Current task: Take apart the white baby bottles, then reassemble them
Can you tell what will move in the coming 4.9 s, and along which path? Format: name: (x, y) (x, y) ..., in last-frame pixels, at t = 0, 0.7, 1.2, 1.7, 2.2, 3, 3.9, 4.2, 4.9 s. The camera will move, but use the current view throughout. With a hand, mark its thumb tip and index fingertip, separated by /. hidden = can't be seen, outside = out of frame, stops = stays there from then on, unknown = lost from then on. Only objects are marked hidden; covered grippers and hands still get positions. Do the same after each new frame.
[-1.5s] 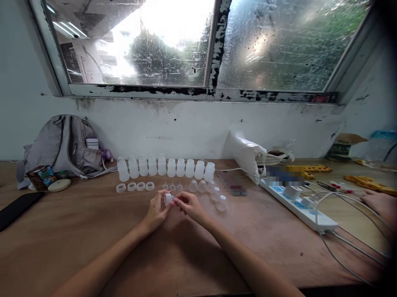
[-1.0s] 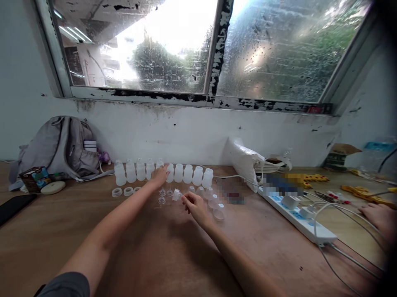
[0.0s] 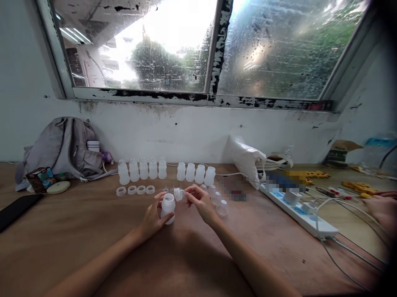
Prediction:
white baby bottle body: (168, 209) (163, 211) (163, 215) (165, 223) (167, 211) (160, 207) (160, 208) (159, 208) (162, 196)
white collar with clear nipple: (179, 194) (175, 203) (177, 209) (175, 203) (176, 202) (171, 201) (173, 203) (171, 203) (172, 189)
clear dome bottle cap: (194, 189) (194, 189) (194, 189) (194, 189) (194, 189) (191, 194) (178, 200) (177, 201) (176, 186)
left hand: (172, 213)/(166, 194) (165, 217)/(166, 202) (167, 222)/(170, 206) (173, 217)/(176, 215) (172, 218)/(170, 200) (163, 212)/(162, 198) (163, 215)/(164, 199) (163, 213)/(163, 199) (167, 204)/(162, 185)
right hand: (186, 193)/(186, 193) (183, 198)/(182, 197) (181, 200)/(190, 209) (180, 202)/(172, 200) (183, 197)/(178, 189) (193, 189)/(194, 188) (181, 201)/(179, 193) (181, 201)/(177, 194) (178, 185)/(175, 179)

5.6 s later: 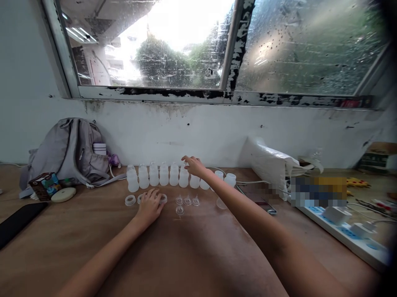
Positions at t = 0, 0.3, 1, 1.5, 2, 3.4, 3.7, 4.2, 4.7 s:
white baby bottle body: (184, 177) (185, 177) (199, 192) stops
white screw collar ring: (163, 199) (163, 199) (170, 206) (175, 214) (188, 228) (190, 235) (189, 238) (187, 235) (191, 232)
clear silicone nipple: (180, 210) (180, 210) (180, 210) (183, 219) (191, 224) (194, 233) (194, 238) (191, 237) (196, 230)
left hand: (164, 202)/(164, 197) (164, 202)/(166, 199) (174, 210)/(172, 200) (177, 218)/(174, 206) (190, 237)/(190, 220) (193, 249)/(195, 230) (190, 247)/(193, 235) (187, 241)/(190, 230) (193, 243)/(191, 223)
right hand: (187, 167)/(182, 161) (186, 167)/(183, 162) (193, 210)/(189, 209) (184, 221)/(185, 217) (198, 221)/(195, 215) (200, 241)/(204, 253) (201, 243)/(207, 254) (201, 241)/(209, 252) (199, 230)/(199, 232)

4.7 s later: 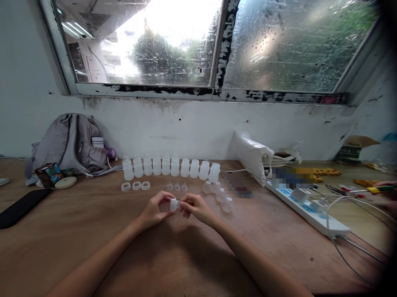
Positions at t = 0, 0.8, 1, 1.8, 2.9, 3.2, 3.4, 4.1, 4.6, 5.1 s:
white baby bottle body: (185, 168) (185, 168) (186, 168) (169, 202) (166, 204) (165, 204) (165, 205) (165, 208) (165, 211) (166, 214)
white screw collar ring: (174, 205) (188, 184) (187, 187) (188, 188) (180, 198) (180, 198) (180, 199) (180, 202) (181, 203) (181, 198)
clear silicone nipple: (179, 205) (193, 185) (192, 188) (193, 189) (186, 196) (185, 195) (186, 196) (186, 201) (187, 201) (187, 195)
left hand: (175, 213)/(175, 198) (180, 175)/(184, 166) (189, 165)/(188, 161) (168, 195)/(168, 191) (170, 207)/(171, 196) (169, 206)/(170, 196) (168, 206)/(170, 196) (170, 208)/(173, 199) (169, 204)/(174, 202) (169, 202)/(178, 209)
right hand: (181, 203)/(181, 205) (195, 186)/(195, 187) (194, 188)/(195, 189) (194, 189)/(195, 190) (189, 195)/(188, 194) (189, 194)/(187, 194) (188, 194)/(187, 194) (187, 195)/(194, 207) (187, 196)/(194, 206) (185, 202)/(181, 193)

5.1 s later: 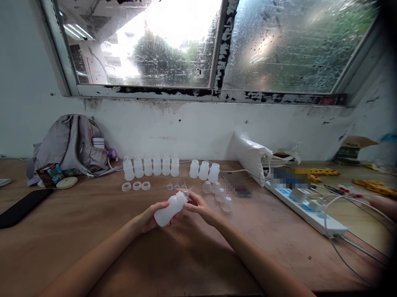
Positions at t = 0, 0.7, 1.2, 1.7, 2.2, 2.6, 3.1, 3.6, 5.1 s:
white baby bottle body: (167, 213) (173, 215) (167, 200) (169, 202) (165, 198) (165, 198) (167, 204) (165, 205) (183, 168)
white screw collar ring: (181, 198) (184, 197) (177, 193) (179, 195) (174, 192) (174, 192) (178, 198) (178, 201) (184, 159)
clear silicone nipple: (187, 195) (190, 192) (182, 189) (184, 192) (180, 188) (179, 189) (184, 195) (184, 199) hidden
clear dome bottle cap: (207, 187) (207, 187) (207, 187) (202, 190) (192, 199) (190, 197) (184, 195) (184, 199) (185, 155)
left hand: (170, 202)/(178, 208) (177, 209)/(182, 213) (173, 206)/(172, 195) (174, 209)/(173, 196) (171, 204)/(169, 193) (170, 204)/(169, 193) (172, 211)/(172, 195) (171, 213)/(168, 198) (150, 192)/(150, 184)
right hand: (185, 201)/(181, 193) (187, 201)/(178, 195) (211, 187)/(206, 178) (203, 188)/(204, 185) (198, 198)/(191, 192) (190, 194)/(192, 191) (188, 191)/(187, 191) (187, 197)/(182, 194) (184, 159)/(183, 154)

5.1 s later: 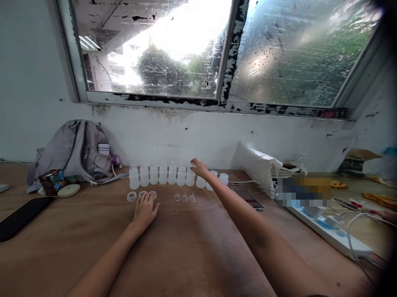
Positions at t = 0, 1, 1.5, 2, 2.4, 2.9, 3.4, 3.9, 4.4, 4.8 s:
white screw collar ring: (153, 195) (169, 204) (175, 209) (184, 215) (187, 219) (191, 225) (189, 229) (191, 234) (189, 227) (181, 217)
clear silicone nipple: (192, 198) (192, 198) (190, 206) (188, 215) (189, 219) (191, 225) (189, 229) (189, 234) (187, 227) (175, 217)
left hand: (157, 203)/(157, 194) (169, 206)/(169, 205) (172, 206)/(176, 201) (184, 216)/(185, 211) (187, 223)/(185, 212) (188, 233)/(190, 216) (193, 242)/(191, 223) (194, 246)/(192, 227) (193, 237)/(191, 220) (187, 225)/(181, 210)
right hand: (192, 168)/(190, 163) (196, 194)/(193, 193) (190, 208)/(189, 205) (192, 221)/(188, 214) (193, 219)/(195, 214) (189, 224)/(191, 220) (187, 229)/(190, 223) (189, 233)/(190, 225) (189, 225)/(188, 220) (200, 181)/(202, 170)

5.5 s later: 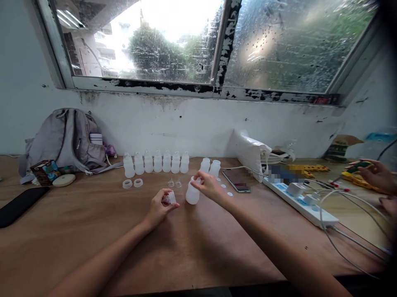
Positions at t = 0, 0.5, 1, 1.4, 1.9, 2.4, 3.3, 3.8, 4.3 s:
white baby bottle body: (194, 191) (187, 198) (191, 199) (192, 201) (192, 200) (190, 201) (181, 201) (168, 199) (170, 218)
white screw collar ring: (171, 197) (173, 196) (173, 198) (177, 201) (177, 201) (176, 202) (166, 191) (160, 185) (181, 201)
clear silicone nipple: (167, 198) (167, 196) (167, 198) (172, 202) (171, 201) (171, 202) (160, 186) (156, 178) (185, 195)
clear dome bottle cap: (218, 184) (218, 184) (218, 184) (218, 184) (218, 184) (218, 184) (218, 184) (217, 185) (192, 191)
left hand: (179, 204)/(173, 193) (176, 200)/(172, 194) (178, 205)/(173, 194) (178, 207)/(178, 194) (179, 205)/(176, 192) (178, 202)/(178, 197) (170, 192)/(176, 192) (159, 185)/(168, 186) (180, 200)/(183, 206)
right hand: (193, 181)/(194, 179) (188, 206)/(185, 193) (192, 205)/(190, 191) (194, 193)/(192, 196) (193, 194)/(192, 196) (192, 195)/(192, 196) (189, 201)/(188, 197) (218, 187)/(220, 185) (201, 188)/(196, 183)

